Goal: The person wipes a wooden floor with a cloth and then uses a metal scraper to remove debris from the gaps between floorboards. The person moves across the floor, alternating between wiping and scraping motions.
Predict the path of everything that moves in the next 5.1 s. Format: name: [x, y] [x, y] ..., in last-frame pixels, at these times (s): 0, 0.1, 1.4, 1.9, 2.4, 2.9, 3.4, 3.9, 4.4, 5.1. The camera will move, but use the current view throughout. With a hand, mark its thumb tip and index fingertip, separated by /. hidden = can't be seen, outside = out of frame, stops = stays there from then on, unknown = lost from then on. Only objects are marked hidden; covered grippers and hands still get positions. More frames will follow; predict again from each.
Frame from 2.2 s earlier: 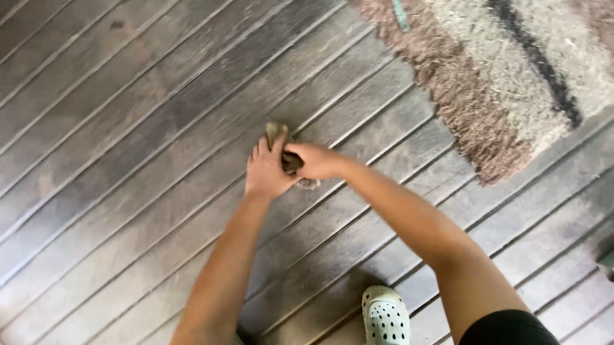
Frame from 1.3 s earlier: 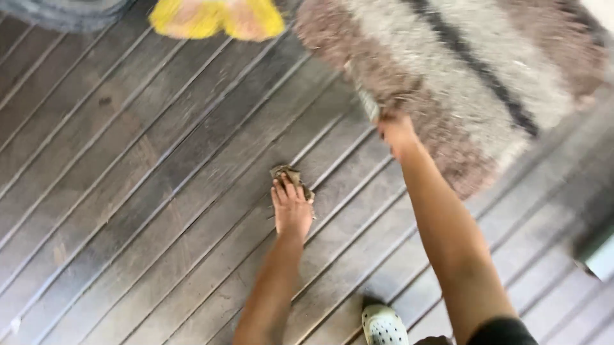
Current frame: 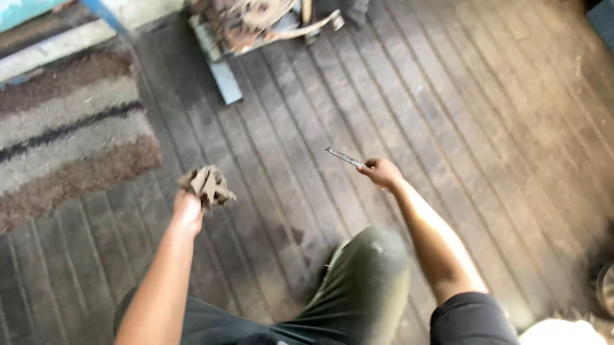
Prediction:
crumpled brown cloth: [207, 186] [229, 162] [517, 62] [488, 31] outside outside outside outside stops
thin metal scraper: [347, 159] [364, 149] [536, 74] [572, 32] outside outside outside outside outside [587, 14]
left hand: [210, 168]/[211, 171] [236, 142]/[235, 146] [526, 50]/[515, 54] [495, 22]/[488, 19] outside outside outside outside stops
right hand: [356, 170]/[362, 170] [369, 161]/[374, 162] [527, 95]/[525, 112] [570, 65]/[566, 71] outside/[529, 13] outside outside [537, 7]/[541, 5] [545, 29]/[554, 26] [550, 48]/[561, 45]

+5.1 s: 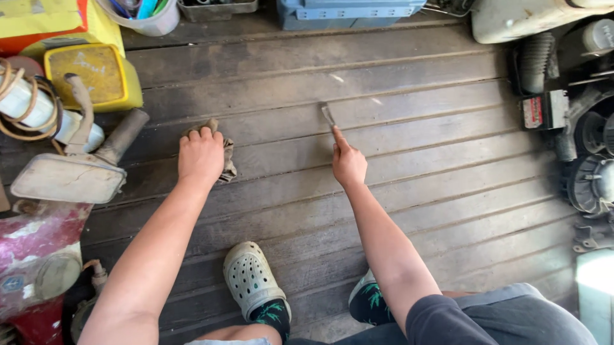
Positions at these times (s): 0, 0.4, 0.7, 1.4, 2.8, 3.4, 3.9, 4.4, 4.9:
crumpled brown cloth: [222, 153] [251, 160] [287, 156] [300, 149] [291, 152] [271, 171] [278, 168] [286, 166] [323, 198]
thin metal scraper: [330, 119] [339, 119] [365, 118] [396, 112] [381, 135] [336, 147] [345, 146] [424, 141] [426, 136]
left hand: [216, 143]/[214, 146] [250, 145]/[247, 147] [289, 142]/[285, 143] [303, 138]/[295, 142] [292, 142]/[289, 139] [269, 163]/[269, 160] [277, 159]/[274, 160] [287, 150]/[284, 148] [328, 188]/[324, 175]
right hand: [336, 149]/[336, 130] [351, 147]/[349, 129] [366, 147]/[363, 127] [395, 139]/[397, 120] [373, 161]/[378, 143] [347, 172]/[347, 154] [356, 173]/[354, 157] [416, 157]/[422, 145] [427, 152]/[425, 139]

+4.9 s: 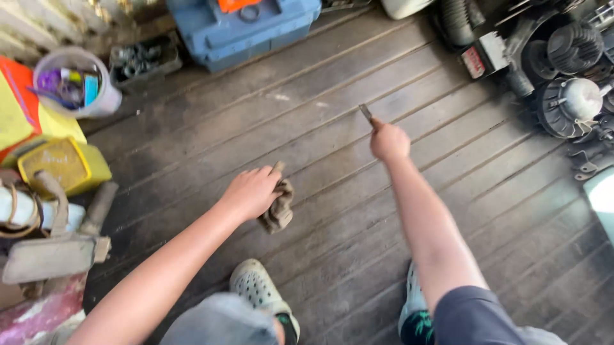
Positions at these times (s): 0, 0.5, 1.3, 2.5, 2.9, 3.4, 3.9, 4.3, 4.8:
crumpled brown cloth: [278, 203] [269, 194] [327, 197] [329, 203] [269, 229] [256, 228] [254, 229] [250, 225] [259, 223]
thin metal scraper: [367, 116] [350, 128] [377, 117] [344, 138] [339, 137] [278, 169] [304, 154] [339, 168] [344, 171]
left hand: [279, 193]/[273, 183] [275, 179]/[271, 171] [325, 190]/[322, 193] [321, 191]/[319, 195] [257, 223]/[257, 226] [249, 222]/[249, 225] [249, 222]/[249, 224] [251, 215]/[251, 218] [265, 211]/[262, 215]
right hand: [372, 130]/[369, 119] [367, 143]/[358, 132] [385, 142]/[381, 124] [352, 161]/[348, 141] [342, 164]/[337, 146] [296, 187]/[289, 170] [309, 177]/[308, 159] [345, 195]/[342, 178] [349, 196]/[346, 178]

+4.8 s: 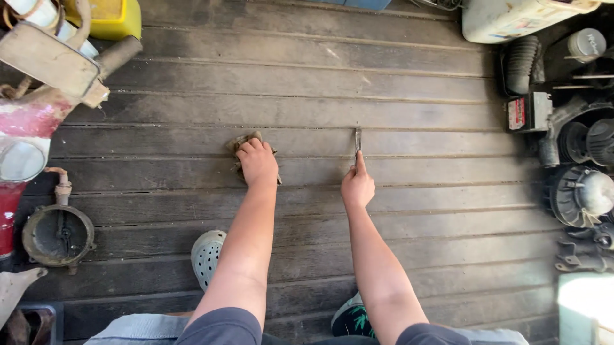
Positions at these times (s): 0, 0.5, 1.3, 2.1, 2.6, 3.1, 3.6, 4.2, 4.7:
crumpled brown cloth: [254, 153] [256, 152] [201, 151] [208, 154] stops
thin metal scraper: [358, 142] [342, 141] [324, 142] [275, 136] [238, 140] [254, 137] [251, 139] [239, 140] [254, 140]
left hand: [266, 144]/[261, 148] [266, 146]/[261, 149] [207, 128]/[201, 129] [209, 137]/[203, 140] stops
right hand: [351, 168]/[356, 150] [333, 169]/[338, 150] [315, 170]/[320, 150] [271, 166]/[274, 147] [245, 167]/[246, 149] [251, 165]/[253, 146] [251, 167]/[252, 147] [246, 165]/[246, 147] [263, 167]/[262, 148]

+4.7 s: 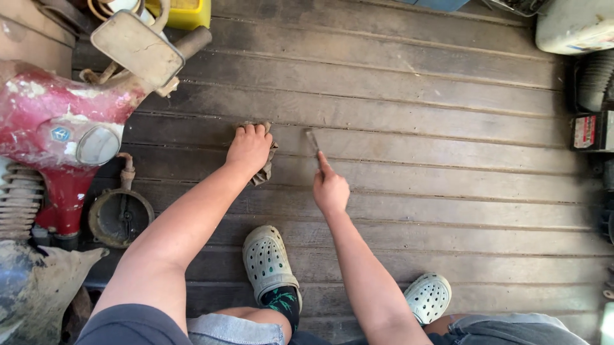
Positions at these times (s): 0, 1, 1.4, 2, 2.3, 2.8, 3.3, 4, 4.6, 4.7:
crumpled brown cloth: [264, 158] [309, 165] [311, 163] [343, 168] [349, 164] [371, 169] [404, 175] stops
thin metal scraper: [315, 145] [377, 145] [385, 147] [426, 153] [427, 150] [543, 161] [537, 159] [549, 157] [514, 154] [499, 153]
left hand: [266, 138]/[261, 141] [321, 149]/[314, 149] [323, 151]/[317, 150] [354, 153]/[346, 152] [361, 150]/[352, 149] [384, 158]/[376, 156] [403, 165]/[399, 167] stops
right hand: [321, 173]/[322, 154] [371, 175]/[373, 156] [383, 178]/[385, 158] [420, 178]/[424, 161] [426, 176]/[429, 160] [558, 178]/[544, 165] [529, 178]/[531, 163] [536, 176]/[540, 163] [510, 179]/[512, 163] [499, 178]/[499, 162]

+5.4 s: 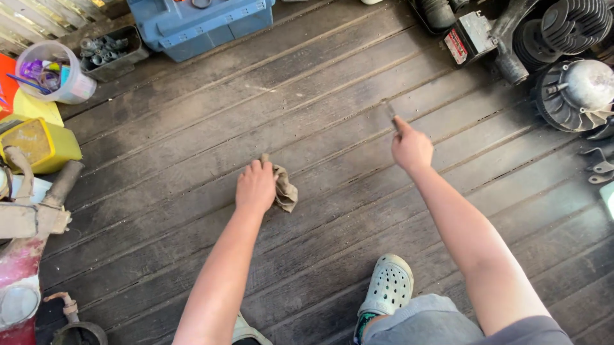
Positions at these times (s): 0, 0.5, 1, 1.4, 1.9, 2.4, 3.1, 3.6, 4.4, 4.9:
crumpled brown cloth: [281, 186] [267, 205] [174, 169] [104, 232] [168, 222] [274, 303] [247, 331] [195, 340] [166, 316] [179, 300]
thin metal scraper: [391, 113] [339, 134] [353, 95] [268, 124] [306, 183] [395, 158] [331, 181] [333, 176] [301, 199] [298, 201]
left hand: [277, 178]/[269, 175] [262, 196]/[254, 194] [140, 157]/[117, 143] [67, 233]/[84, 214] [126, 216]/[120, 208] [243, 306]/[225, 301] [225, 334]/[206, 331] outside/[147, 341] [142, 312]/[127, 299] [154, 300]/[140, 287]
right hand: [394, 138]/[392, 123] [354, 159]/[348, 142] [360, 118]/[373, 98] [279, 138]/[293, 121] [314, 197]/[321, 182] [394, 180]/[397, 165] [342, 204]/[340, 186] [335, 205]/[338, 187] [311, 221]/[310, 203] [299, 231]/[299, 211]

